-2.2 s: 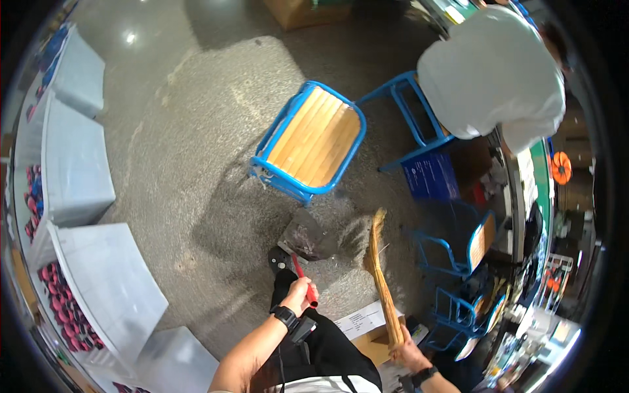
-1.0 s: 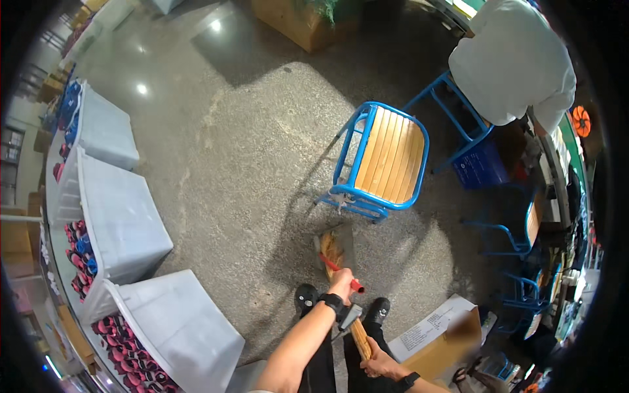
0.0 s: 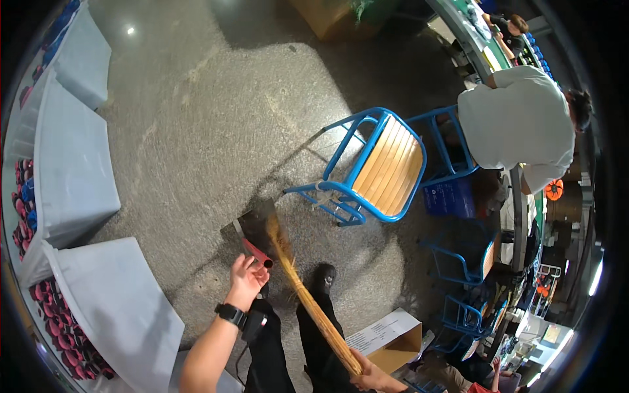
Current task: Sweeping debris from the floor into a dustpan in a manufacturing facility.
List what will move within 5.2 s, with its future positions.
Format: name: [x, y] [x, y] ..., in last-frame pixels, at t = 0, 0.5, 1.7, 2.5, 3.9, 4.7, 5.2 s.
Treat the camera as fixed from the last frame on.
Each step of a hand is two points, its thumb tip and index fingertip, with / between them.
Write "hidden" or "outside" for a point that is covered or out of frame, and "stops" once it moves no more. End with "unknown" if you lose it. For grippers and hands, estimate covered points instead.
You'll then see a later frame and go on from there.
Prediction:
straw broom: [305, 293] [323, 277] [324, 274] [323, 279] [323, 266] [343, 278] [285, 277]
left hand: [248, 257]/[253, 261] [328, 218]/[324, 218] [352, 237]/[352, 232] [338, 238]/[341, 241] [273, 224]/[276, 226] [243, 261]/[249, 263] [252, 252]/[254, 256]
right hand: [350, 380]/[351, 350] [372, 355]/[369, 328] [377, 343]/[373, 316] [374, 346]/[371, 319] [387, 345]/[384, 322] [382, 351]/[388, 323] [307, 355]/[317, 325]

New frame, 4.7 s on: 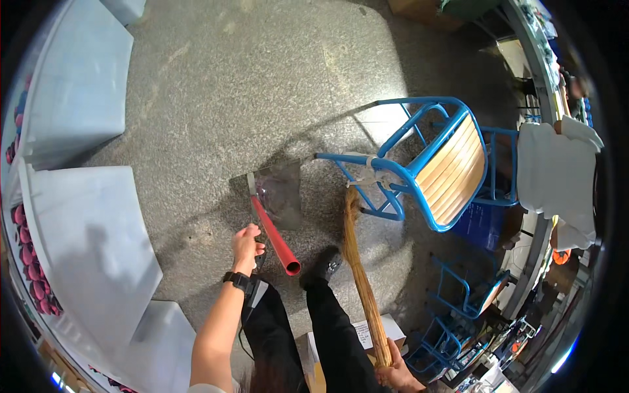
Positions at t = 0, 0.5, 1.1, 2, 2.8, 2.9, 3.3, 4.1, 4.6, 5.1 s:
straw broom: [361, 277] [301, 260] [315, 184] [395, 126] [301, 137] [280, 121] [256, 215] [242, 148] [233, 150] [223, 170]
metal dustpan with red handle: [271, 198] [272, 195] [232, 141] [310, 36] [311, 40] [311, 46] [330, 69] [342, 88] stops
left hand: [254, 224]/[259, 228] [272, 220]/[274, 226] [171, 182]/[167, 191] [265, 8]/[267, 10] outside outside/[272, 0] [305, 16]/[303, 17] [352, 87]/[344, 96] [351, 106]/[343, 106] [315, 78]/[310, 76]
right hand: [377, 370]/[391, 340] [300, 358]/[320, 325] [336, 382]/[361, 324] [350, 117]/[369, 134] [169, 154]/[221, 176] [157, 143]/[203, 166] [133, 232]/[179, 255] [105, 133]/[136, 166] [98, 127]/[127, 162] [73, 156]/[105, 190]

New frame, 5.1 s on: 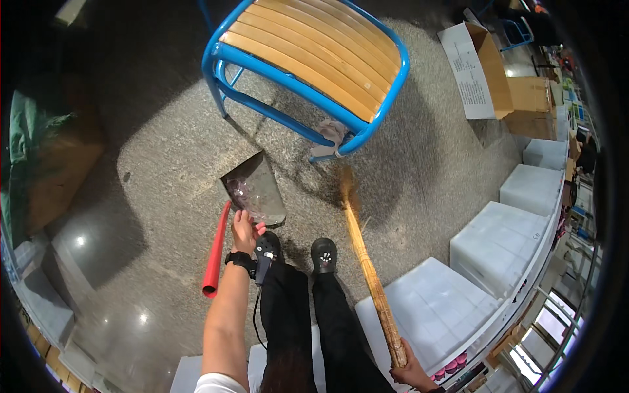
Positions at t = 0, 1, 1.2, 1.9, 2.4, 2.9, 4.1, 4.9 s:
straw broom: [366, 263] [369, 289] [365, 308] [373, 326] [236, 309] [219, 271] [142, 105] [99, 142]
metal dustpan with red handle: [251, 193] [250, 201] [265, 216] [254, 258] [211, 239] [146, 224] [91, 208] [95, 218]
left hand: [247, 211]/[242, 210] [208, 233]/[219, 234] [194, 214]/[221, 226] [202, 284]/[209, 282] [214, 268]/[215, 263] [138, 272]/[142, 271] [88, 237]/[90, 232] [98, 260]/[97, 257]
right hand: [392, 372]/[401, 343] [357, 376]/[376, 351] [345, 369]/[361, 347] [352, 373]/[366, 354] [256, 380]/[266, 356] [275, 387]/[280, 353] [156, 157]/[164, 117] [114, 181]/[122, 137]

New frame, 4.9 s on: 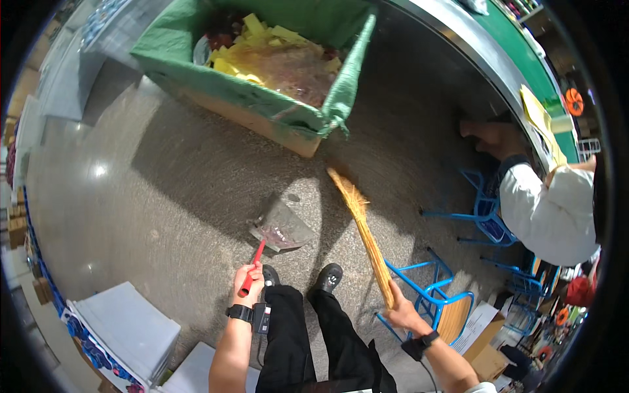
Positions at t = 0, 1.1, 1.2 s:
straw broom: [367, 236] [217, 259] [215, 254]
metal dustpan with red handle: [278, 230] [189, 240] [188, 238]
left hand: [252, 264]/[256, 262] [182, 260]/[186, 257] [182, 261]/[186, 258]
right hand: [384, 315]/[393, 284] [268, 320]/[267, 286] [267, 321]/[267, 285]

